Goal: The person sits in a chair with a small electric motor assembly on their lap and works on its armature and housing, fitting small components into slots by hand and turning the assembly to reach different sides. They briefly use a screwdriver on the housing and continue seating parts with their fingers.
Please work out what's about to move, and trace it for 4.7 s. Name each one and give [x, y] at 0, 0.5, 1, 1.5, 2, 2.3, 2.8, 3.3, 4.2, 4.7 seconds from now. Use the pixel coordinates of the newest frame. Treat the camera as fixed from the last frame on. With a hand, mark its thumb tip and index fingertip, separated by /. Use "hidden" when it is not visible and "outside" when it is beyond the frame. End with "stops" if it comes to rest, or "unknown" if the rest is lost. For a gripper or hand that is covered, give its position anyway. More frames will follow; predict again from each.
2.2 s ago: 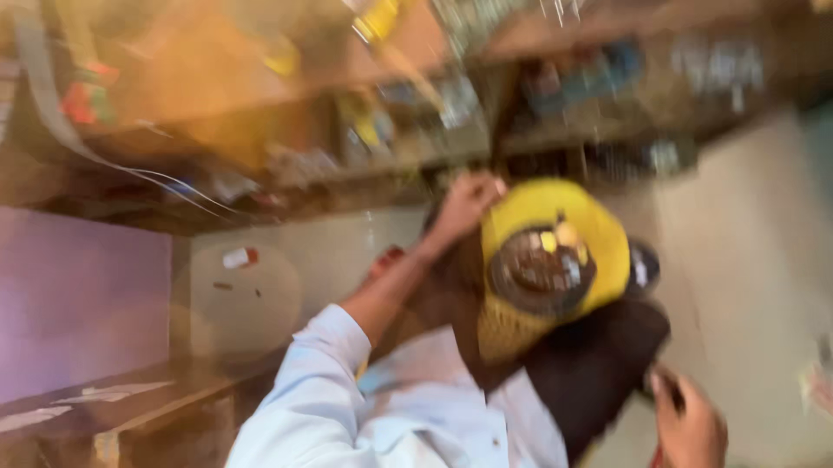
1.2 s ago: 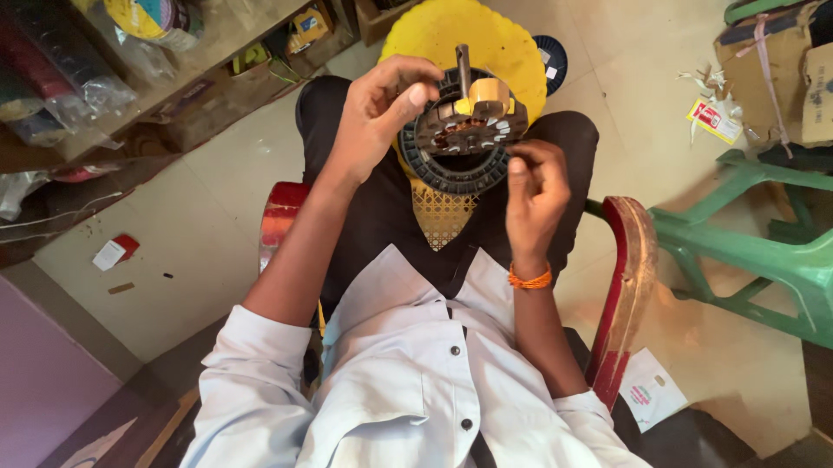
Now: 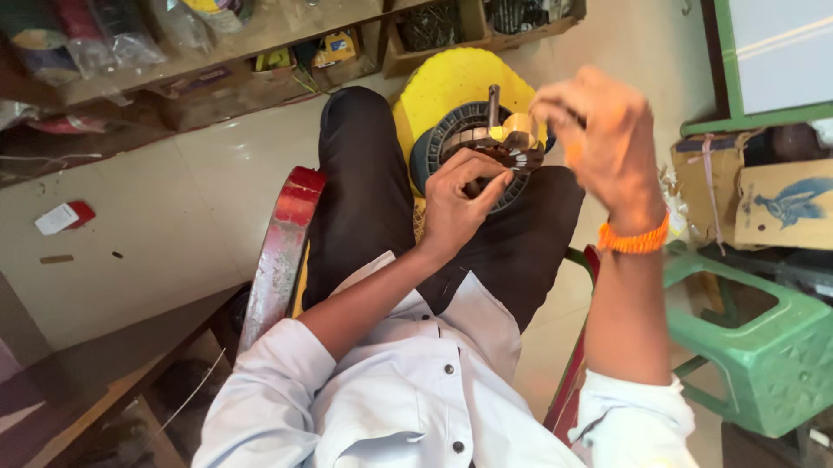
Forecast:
left hand: [507, 176]/[502, 171] [496, 164]/[492, 163] [498, 159]/[491, 99] [496, 157]/[498, 125] [493, 164]/[500, 111] [498, 195]/[502, 177] [497, 161]/[492, 162] [496, 158]/[486, 118] [494, 157]/[498, 116] [498, 182]/[495, 176]
right hand: [542, 113]/[544, 109] [510, 82]/[515, 76] [536, 96]/[535, 95] [556, 128]/[554, 127] [495, 205]/[491, 193] [514, 225]/[512, 219] [532, 73]/[535, 70] [511, 93]/[517, 90] [492, 191]/[492, 184] [528, 202]/[527, 194]

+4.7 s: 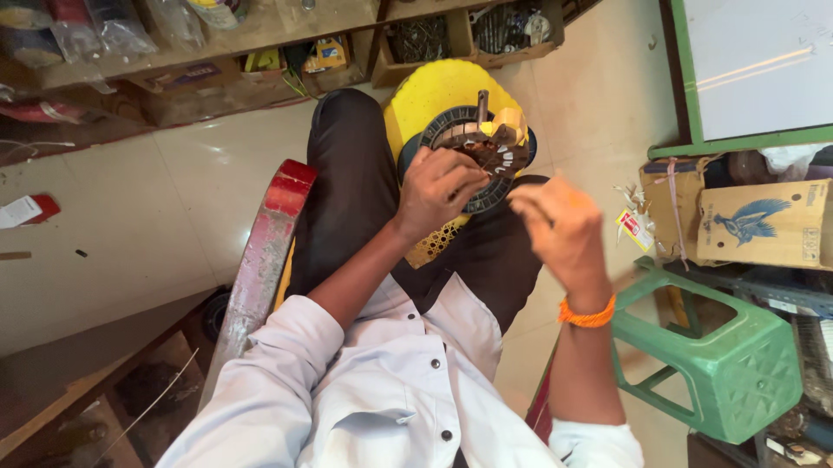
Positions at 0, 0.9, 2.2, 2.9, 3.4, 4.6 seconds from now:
left hand: [486, 182]/[483, 175] [484, 156]/[479, 112] [489, 181]/[489, 170] [488, 159]/[477, 157] [490, 161]/[491, 118] [489, 161]/[484, 158]
right hand: [515, 200]/[515, 192] [518, 112]/[514, 106] [500, 212]/[501, 206] [516, 93]/[512, 87] [550, 118]/[548, 119] [505, 92]/[508, 84]

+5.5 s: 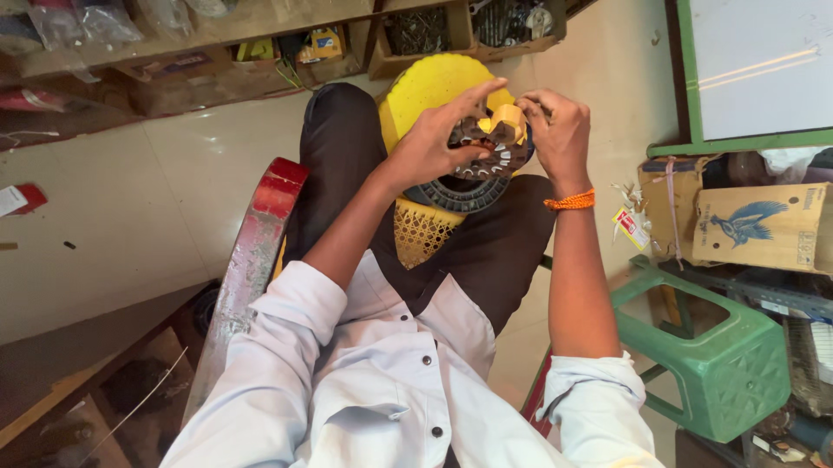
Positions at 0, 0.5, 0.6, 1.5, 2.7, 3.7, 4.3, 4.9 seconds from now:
left hand: [487, 162]/[499, 82] [485, 161]/[496, 99] [486, 157]/[500, 102] [486, 153]/[480, 151] [487, 159]/[495, 89] [481, 153]/[478, 153] [487, 158]/[486, 90] [487, 159]/[491, 96]
right hand: [528, 101]/[526, 98] [514, 156]/[512, 151] [495, 172]/[495, 164] [516, 79]/[520, 76] [532, 147]/[529, 144] [513, 91]/[517, 85] [532, 114]/[531, 110] [531, 129]/[529, 129]

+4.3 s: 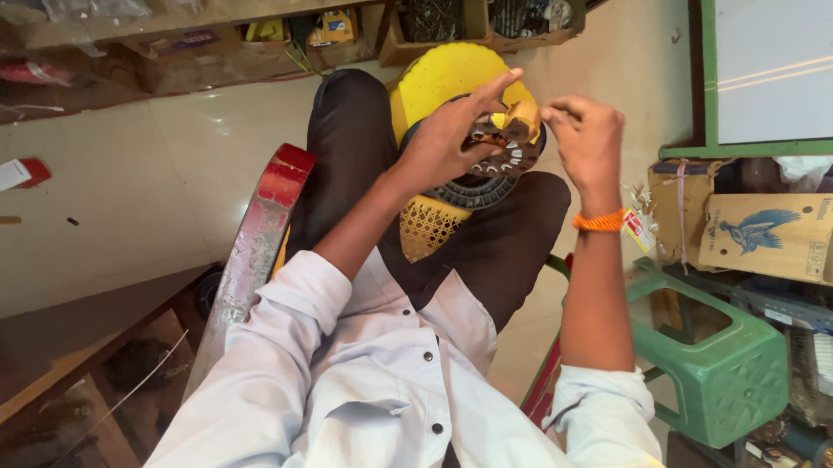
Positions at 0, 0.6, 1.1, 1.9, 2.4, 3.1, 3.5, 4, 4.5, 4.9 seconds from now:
thin copper wire: [539, 107] [537, 124] [535, 110] [531, 88] hidden hidden hidden hidden hidden [523, 93]
left hand: [499, 154]/[503, 83] [499, 154]/[507, 90] [497, 177]/[512, 161] [495, 150]/[478, 141] [491, 153]/[470, 133] [498, 153]/[497, 70] [499, 155]/[502, 54] [491, 158]/[509, 100] [497, 162]/[495, 155] [495, 146]/[495, 144]
right hand: [548, 110]/[547, 105] [547, 126]/[544, 125] [495, 188]/[501, 182] [538, 68]/[540, 62] [535, 68]/[535, 63] [558, 97]/[557, 96] [577, 126]/[571, 128] [489, 192]/[486, 181] [553, 148]/[554, 145] [534, 82]/[527, 77]

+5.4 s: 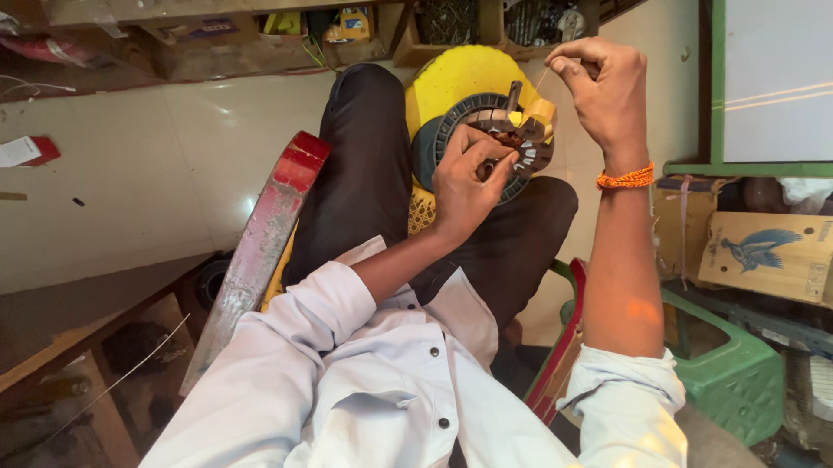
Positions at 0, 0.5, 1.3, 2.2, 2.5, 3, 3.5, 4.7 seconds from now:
thin copper wire: [541, 79] hidden hidden [537, 84] [553, 87] [555, 101] [557, 115] hidden
left hand: [513, 155]/[505, 152] [508, 146]/[514, 98] [506, 151]/[521, 97] [507, 148]/[501, 149] [508, 150]/[504, 150] [509, 146]/[511, 110] [508, 151]/[528, 71] [511, 171]/[507, 162]
right hand: [558, 62]/[554, 59] [538, 100]/[539, 96] [501, 192]/[503, 186] [541, 76]/[551, 72] [564, 74]/[567, 69] [532, 97]/[531, 90] [577, 112]/[575, 111] [517, 195]/[524, 189]

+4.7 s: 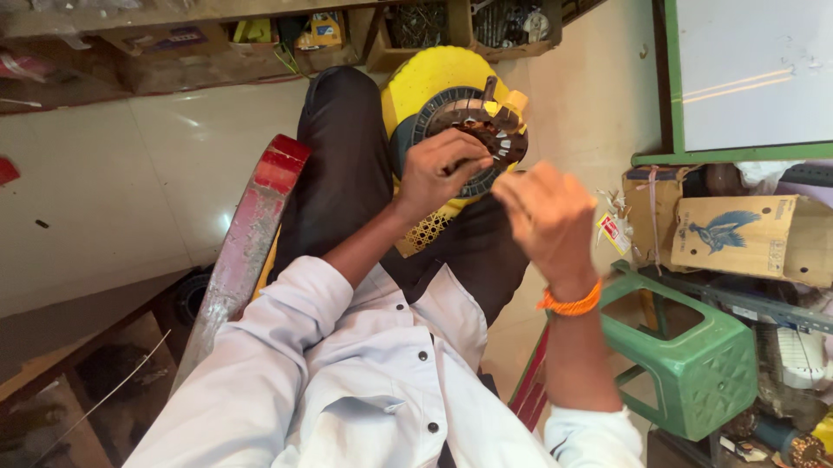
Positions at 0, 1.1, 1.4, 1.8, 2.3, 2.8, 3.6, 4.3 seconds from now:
left hand: [489, 164]/[485, 155] [486, 136]/[497, 82] [488, 144]/[506, 84] [490, 143]/[504, 97] [484, 171]/[480, 161] [479, 137]/[478, 137] [483, 137]/[479, 106] [488, 142]/[500, 89]
right hand: [497, 185]/[504, 179] [524, 95]/[525, 87] [559, 97]/[561, 98] [482, 167]/[484, 160] [485, 193]/[490, 185] [519, 65]/[526, 62] [512, 94]/[510, 90] [530, 135]/[531, 140]

